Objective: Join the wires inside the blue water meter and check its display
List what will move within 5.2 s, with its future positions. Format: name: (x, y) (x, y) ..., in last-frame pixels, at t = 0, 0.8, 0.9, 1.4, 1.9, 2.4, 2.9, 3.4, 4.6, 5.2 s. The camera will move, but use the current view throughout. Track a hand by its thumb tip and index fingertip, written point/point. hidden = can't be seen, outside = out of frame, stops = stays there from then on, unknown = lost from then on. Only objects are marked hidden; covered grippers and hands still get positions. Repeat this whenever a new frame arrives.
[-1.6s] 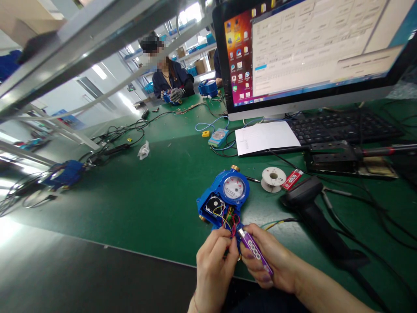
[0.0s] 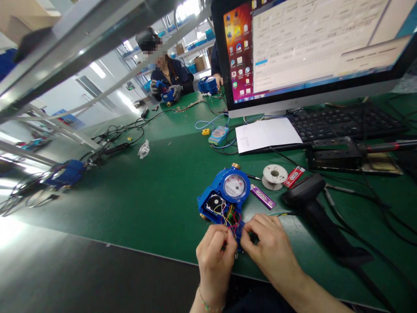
left hand: (229, 232)/(233, 245) (229, 228)/(236, 230) (227, 224)/(233, 229) (222, 219)/(228, 225) (219, 223)/(225, 230) (224, 224)/(229, 230) (225, 223)/(230, 230) (233, 232)/(238, 237) (207, 206)/(209, 208) (237, 224)/(239, 232)
right hand: (247, 227)/(248, 237) (242, 227)/(244, 237) (243, 225)/(245, 234) (232, 229)/(236, 236) (247, 222)/(247, 227) (239, 229)/(239, 228) (247, 224)/(245, 233) (238, 225)/(245, 242) (245, 229)/(246, 240) (248, 222)/(250, 235)

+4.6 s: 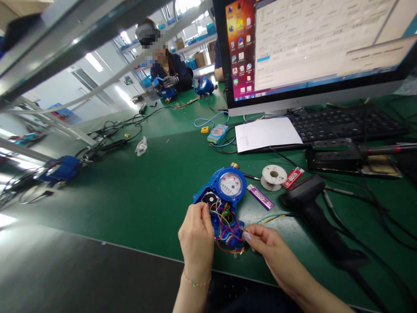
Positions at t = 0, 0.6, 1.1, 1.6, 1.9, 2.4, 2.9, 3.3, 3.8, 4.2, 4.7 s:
purple lighter: (260, 197) (260, 197) (260, 197) (260, 197) (260, 197) (260, 197) (260, 197) (256, 194) (261, 232) (260, 239) (260, 240)
left hand: (204, 207)/(207, 209) (235, 226)/(236, 233) (228, 220)/(230, 229) (225, 219)/(228, 228) (218, 220)/(224, 227) (231, 236)/(236, 244) (238, 235)/(244, 236) (244, 233)/(239, 238) (225, 242)/(232, 240) (236, 233)/(243, 231) (238, 232)/(245, 230)
right hand: (243, 231)/(243, 242) (246, 224)/(248, 236) (247, 225)/(245, 238) (230, 226)/(231, 230) (240, 225)/(242, 233) (243, 228)/(242, 238) (253, 231)/(250, 239) (258, 196)/(256, 193) (251, 219)/(248, 225) (249, 214)/(259, 248) (248, 216)/(257, 246)

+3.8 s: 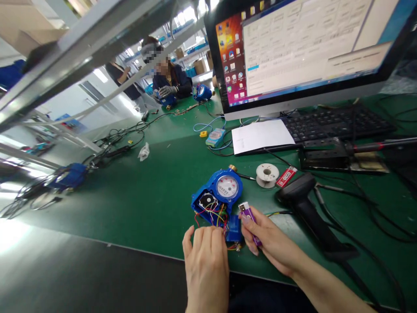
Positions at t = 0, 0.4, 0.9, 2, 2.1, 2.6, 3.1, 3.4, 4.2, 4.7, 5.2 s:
purple lighter: (251, 225) (253, 234) (254, 235) (255, 233) (255, 231) (255, 228) (251, 233) (250, 234) (259, 197) (254, 192) (254, 192)
left hand: (220, 236)/(226, 235) (230, 229)/(237, 226) (232, 227)/(239, 225) (230, 224)/(233, 225) (229, 223)/(232, 225) (227, 222)/(227, 225) (226, 225)/(228, 228) (227, 225)/(229, 228) (227, 225)/(228, 228) (224, 226)/(226, 231) (205, 216)/(209, 219)
right hand: (243, 214)/(242, 222) (245, 212)/(253, 242) (244, 214)/(251, 241) (244, 209)/(254, 241) (247, 208)/(255, 239) (246, 206)/(256, 238) (241, 216)/(250, 241) (241, 216)/(250, 243) (257, 200)/(255, 196) (227, 225)/(228, 233) (242, 228)/(243, 237)

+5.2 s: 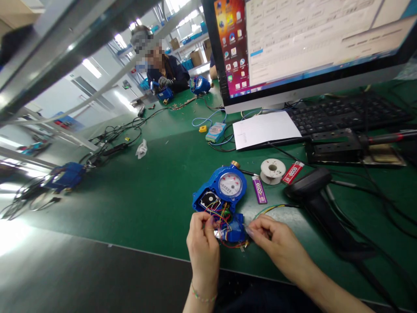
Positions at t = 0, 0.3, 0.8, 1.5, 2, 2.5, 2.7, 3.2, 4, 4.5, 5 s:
blue water meter: (220, 193) (220, 193) (220, 193) (220, 193) (220, 193) (220, 193) (220, 193) (220, 193) (220, 193) (219, 193) (206, 188)
blue plastic module with wires: (233, 229) (233, 229) (233, 229) (233, 229) (233, 229) (233, 229) (233, 229) (233, 229) (233, 229) (233, 229) (231, 210)
left hand: (208, 217)/(212, 221) (232, 226)/(240, 222) (238, 220)/(242, 222) (238, 221)/(242, 223) (235, 222)/(241, 226) (234, 222)/(240, 227) (232, 222)/(239, 225) (229, 220)/(236, 223) (227, 223)/(234, 226) (208, 196)/(201, 180) (195, 190)/(201, 188)
right hand: (248, 229)/(249, 238) (247, 226)/(247, 232) (251, 219)/(249, 225) (251, 223)/(245, 226) (249, 219)/(244, 226) (245, 224)/(240, 230) (249, 216)/(246, 224) (246, 219)/(240, 217) (243, 226)/(240, 236) (249, 217)/(244, 218) (262, 224)/(255, 215)

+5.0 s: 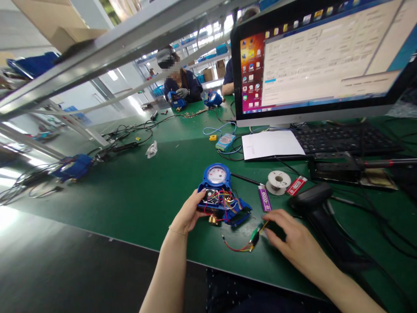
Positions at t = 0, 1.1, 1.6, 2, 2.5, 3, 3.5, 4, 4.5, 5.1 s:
purple lighter: (265, 198) (265, 198) (265, 198) (265, 198) (265, 198) (265, 198) (265, 198) (265, 198) (271, 196) (269, 215)
blue water meter: (217, 190) (216, 193) (231, 190) stops
blue plastic module with wires: (238, 214) (250, 202) (235, 198) (233, 183) (246, 180) (242, 180) (261, 180) stops
left hand: (206, 191)/(211, 191) (215, 203)/(217, 202) (206, 187)/(206, 186) (205, 189)/(212, 186) (227, 194)/(227, 197) (232, 191)/(237, 193) (238, 189)/(240, 192) (233, 190)/(236, 192) (233, 192)/(234, 192) (243, 195)/(242, 200)
right hand: (268, 228)/(262, 220) (249, 186)/(248, 207) (232, 187)/(237, 174) (239, 166)/(238, 176) (249, 166)/(244, 177) (238, 189)/(235, 189) (248, 188)/(244, 188) (269, 191)/(265, 192) (272, 203)/(271, 201) (260, 193)/(266, 217)

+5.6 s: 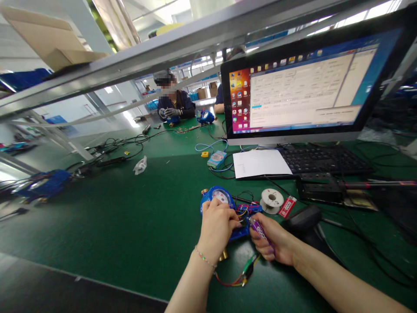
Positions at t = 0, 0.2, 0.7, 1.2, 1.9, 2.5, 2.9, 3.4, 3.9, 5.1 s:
purple lighter: (261, 234) (262, 236) (261, 235) (261, 236) (260, 237) (259, 237) (260, 236) (260, 238) (259, 237) (252, 213)
left hand: (243, 219)/(239, 224) (243, 219)/(239, 225) (242, 219)/(238, 225) (242, 218)/(238, 226) (240, 222)/(237, 224) (240, 217)/(237, 224) (240, 218)/(237, 224) (240, 218)/(237, 224) (240, 217)/(237, 224) (234, 218)/(237, 217)
right hand: (251, 219)/(258, 237) (251, 217)/(257, 236) (251, 218)/(257, 235) (251, 220)/(258, 237) (250, 220)/(257, 240) (250, 219)/(257, 240) (251, 216)/(256, 238) (251, 219)/(257, 240) (249, 221)/(256, 239) (244, 215)/(241, 215)

